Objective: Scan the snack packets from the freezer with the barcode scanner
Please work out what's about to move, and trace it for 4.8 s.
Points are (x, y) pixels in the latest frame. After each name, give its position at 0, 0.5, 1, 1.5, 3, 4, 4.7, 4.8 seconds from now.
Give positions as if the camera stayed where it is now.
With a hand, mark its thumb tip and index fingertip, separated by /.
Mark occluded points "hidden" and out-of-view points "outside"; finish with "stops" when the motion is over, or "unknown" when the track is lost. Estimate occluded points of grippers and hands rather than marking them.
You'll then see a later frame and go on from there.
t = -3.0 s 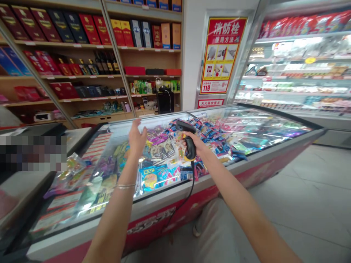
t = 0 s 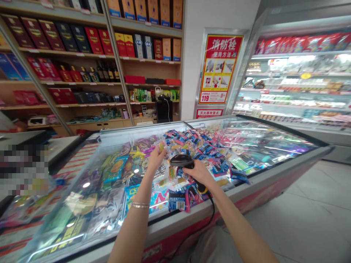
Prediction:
black and yellow barcode scanner: (188, 167) (188, 166) (187, 165) (188, 165) (92, 193) (104, 191) (174, 156) (184, 157)
clear packet with yellow snack: (162, 148) (162, 148) (160, 147) (160, 147) (51, 182) (46, 184) hidden hidden
left hand: (165, 149)/(164, 150) (165, 149)/(164, 150) (164, 148)/(163, 148) (164, 148)/(163, 150) (47, 177)/(46, 171) (24, 184)/(25, 176) (122, 144)/(121, 135) (142, 147)/(142, 138)
right hand: (184, 169)/(186, 174) (185, 169)/(187, 175) (183, 169)/(185, 169) (184, 169)/(185, 169) (78, 194)/(85, 190) (95, 186)/(95, 189) (166, 150)/(167, 152) (176, 151)/(178, 152)

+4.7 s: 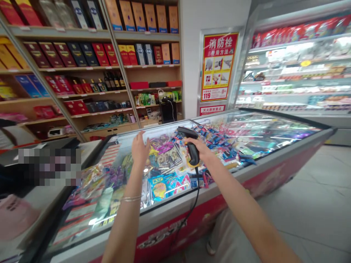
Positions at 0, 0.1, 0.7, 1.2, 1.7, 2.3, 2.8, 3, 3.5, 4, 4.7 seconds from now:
black and yellow barcode scanner: (191, 144) (199, 144) (210, 154) (209, 154) (209, 150) (204, 152) (203, 152) (203, 152) (204, 150) (166, 156) (127, 180)
small clear snack packet: hidden hidden (184, 155) (179, 154) (178, 148) (176, 146) (176, 146) (176, 146) (175, 145) (120, 159) (76, 187)
left hand: (148, 139)/(146, 132) (163, 140)/(162, 133) (189, 157)/(181, 154) (185, 157)/(178, 152) (183, 150)/(178, 143) (181, 148)/(175, 142) (181, 149)/(174, 141) (181, 149)/(175, 141) (180, 148)/(173, 141) (126, 160)/(118, 153) (85, 191)/(79, 186)
right hand: (184, 140)/(185, 142) (192, 140)/(193, 141) (205, 150)/(206, 151) (204, 150)/(205, 151) (202, 148)/(203, 148) (198, 152)/(199, 152) (197, 152)/(198, 152) (197, 152)/(199, 153) (196, 148)/(198, 149) (160, 156)/(161, 156) (120, 182)/(121, 181)

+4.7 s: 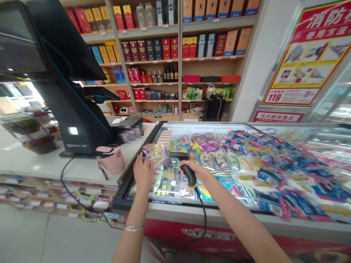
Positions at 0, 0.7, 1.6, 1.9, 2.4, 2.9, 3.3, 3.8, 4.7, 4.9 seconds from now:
black and yellow barcode scanner: (185, 166) (187, 170) (262, 153) (287, 157) (289, 162) (293, 163) (291, 164) (289, 166) (298, 160) (283, 157)
clear packet with long yellow snack: hidden hidden hidden hidden (242, 164) (242, 151) (254, 156) (252, 156) (242, 155) (239, 155)
left hand: (152, 161)/(148, 156) (153, 163)/(149, 157) (209, 145)/(205, 137) (242, 151)/(241, 144) (241, 159)/(233, 161) (234, 148)/(234, 149) (255, 154)/(249, 153) (254, 154)/(247, 155) unknown
right hand: (179, 165)/(180, 165) (180, 167)/(181, 168) (253, 149)/(255, 150) (277, 151)/(279, 152) (281, 155)/(280, 156) (282, 157)/(282, 159) (281, 160)/(281, 163) (279, 162)/(277, 164) (284, 156)/(286, 159) (270, 153)/(272, 156)

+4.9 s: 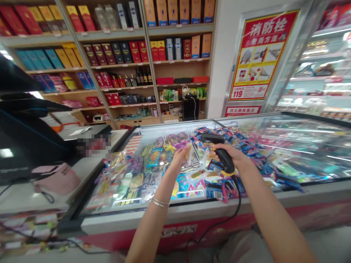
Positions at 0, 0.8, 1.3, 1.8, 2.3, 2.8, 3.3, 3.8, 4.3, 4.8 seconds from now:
black and yellow barcode scanner: (219, 149) (137, 177) (141, 177) (140, 177) (165, 163) (235, 151) (249, 157) (243, 157) (216, 158) (216, 160)
clear packet with long yellow snack: (188, 153) (98, 185) (95, 190) (91, 193) (94, 198) stops
blue and pink snack packet: hidden hidden hidden hidden hidden hidden (215, 151) (204, 142) (192, 147) (191, 148)
left hand: (189, 147)/(188, 152) (102, 183)/(96, 176) (101, 186)/(95, 180) (100, 185)/(93, 182) (128, 166)/(119, 161) (208, 153)/(206, 145) (218, 153)/(213, 158) (203, 142)/(204, 144) (188, 147)/(189, 148) (188, 147)/(189, 147)
right hand: (211, 147)/(213, 150) (131, 174)/(132, 176) (134, 174)/(135, 177) (134, 174)/(134, 177) (158, 161)/(159, 163) (229, 147)/(230, 149) (244, 152)/(244, 155) (236, 150)/(237, 153) (210, 156)/(211, 157) (209, 158)/(211, 158)

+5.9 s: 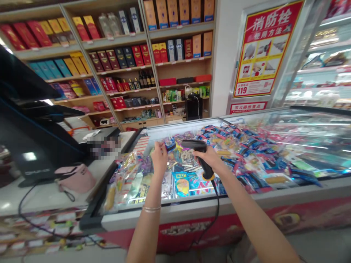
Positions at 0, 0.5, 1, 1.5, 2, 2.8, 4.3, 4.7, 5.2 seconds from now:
black and yellow barcode scanner: (200, 155) (155, 167) (155, 173) (155, 171) (211, 147) (252, 154) (229, 154) (230, 154) (191, 155)
clear packet with long yellow snack: (111, 196) (105, 200) (100, 204) (99, 203) (107, 203) stops
blue and pink snack packet: (169, 145) (113, 174) (135, 185) stops
clear packet with yellow snack: hidden hidden hidden hidden hidden (224, 152) (202, 141) (201, 139) (143, 152)
left hand: (163, 145)/(164, 145) (107, 175)/(107, 174) (116, 175)/(112, 178) (114, 177)/(112, 179) (171, 147)/(169, 143) (220, 157)/(225, 151) (206, 140)/(205, 142) (206, 140)/(205, 141) (147, 155)/(141, 150)
right hand: (193, 153)/(195, 155) (150, 167)/(151, 168) (147, 172)/(150, 170) (149, 169)/(151, 168) (204, 143)/(206, 144) (244, 151)/(246, 153) (230, 157)/(230, 149) (228, 157)/(230, 149) (184, 156)/(187, 154)

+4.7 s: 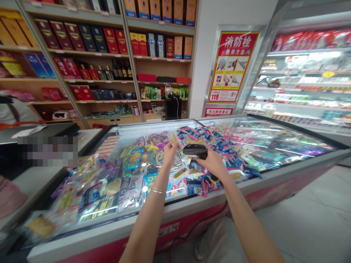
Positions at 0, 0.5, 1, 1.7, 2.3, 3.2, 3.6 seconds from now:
black and yellow barcode scanner: (200, 156) (162, 159) (125, 176) (128, 178) (171, 158) (213, 145) (212, 149)
clear packet with yellow snack: (175, 141) (106, 157) (67, 177) (67, 182) hidden hidden hidden
left hand: (179, 142)/(178, 143) (111, 160)/(103, 154) (76, 180)/(67, 175) (75, 183)/(70, 177) (112, 154)/(105, 145) (184, 149)/(185, 142) (184, 151)/(186, 143)
right hand: (198, 159)/(200, 151) (154, 161)/(158, 158) (116, 178)/(120, 173) (120, 178)/(122, 174) (165, 154)/(167, 154) (209, 144)/(210, 144) (206, 146)/(207, 146)

